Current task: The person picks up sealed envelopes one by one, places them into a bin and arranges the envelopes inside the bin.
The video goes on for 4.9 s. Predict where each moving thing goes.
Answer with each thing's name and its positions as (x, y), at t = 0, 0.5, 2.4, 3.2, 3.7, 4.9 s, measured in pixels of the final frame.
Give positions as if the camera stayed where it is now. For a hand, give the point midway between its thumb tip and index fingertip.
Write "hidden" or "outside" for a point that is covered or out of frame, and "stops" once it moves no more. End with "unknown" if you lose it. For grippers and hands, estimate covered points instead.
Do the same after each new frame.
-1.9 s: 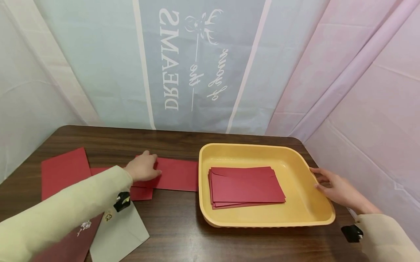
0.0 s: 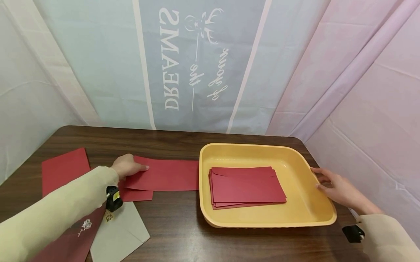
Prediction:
plain red envelope: (163, 175) (163, 174) hidden (185, 158) (202, 162) (238, 171)

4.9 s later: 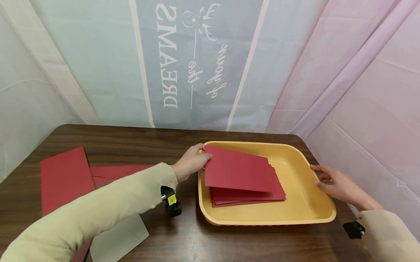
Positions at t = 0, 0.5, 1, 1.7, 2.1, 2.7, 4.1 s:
plain red envelope: (238, 170) (244, 175) (246, 178) (246, 182) stops
left hand: (214, 155) (222, 158) (223, 165) (221, 172) (221, 170) (222, 170) (196, 142)

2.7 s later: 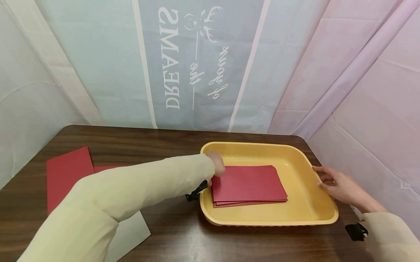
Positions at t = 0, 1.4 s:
left hand: (223, 171) (197, 143)

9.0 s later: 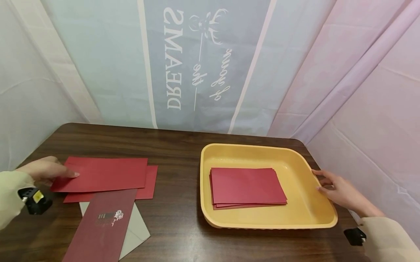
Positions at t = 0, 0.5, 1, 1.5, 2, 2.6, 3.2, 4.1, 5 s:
plain red envelope: hidden (109, 172) (124, 166) (138, 159) (157, 160) (183, 168) (207, 169) (238, 173) (250, 181)

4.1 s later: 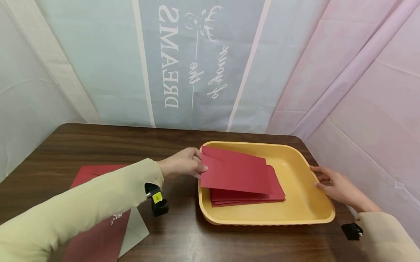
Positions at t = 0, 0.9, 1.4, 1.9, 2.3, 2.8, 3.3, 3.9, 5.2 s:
plain red envelope: (236, 171) (247, 178) (247, 181) stops
maroon envelope with flower emblem: (102, 234) (102, 234) (102, 234) (102, 234) (102, 234) (102, 234) (102, 234) (102, 234) (96, 222)
left hand: (209, 168) (225, 176) (220, 172) (223, 181) (224, 184) (226, 178) (228, 164) (206, 150) (131, 184)

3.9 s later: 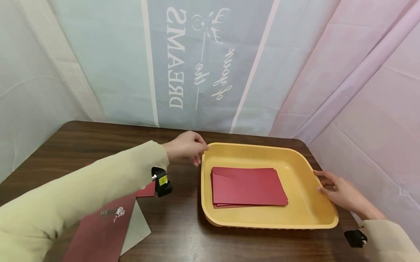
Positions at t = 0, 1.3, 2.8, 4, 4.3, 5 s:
maroon envelope with flower emblem: (103, 224) (103, 219) (148, 206) (153, 202) stops
plain red envelope: (146, 191) (146, 191) (112, 171) (117, 174) stops
pale gray envelope: (135, 228) (135, 228) (123, 231) (129, 230) stops
left hand: (209, 151) (135, 183) (143, 192) (145, 191) (139, 184) (137, 191)

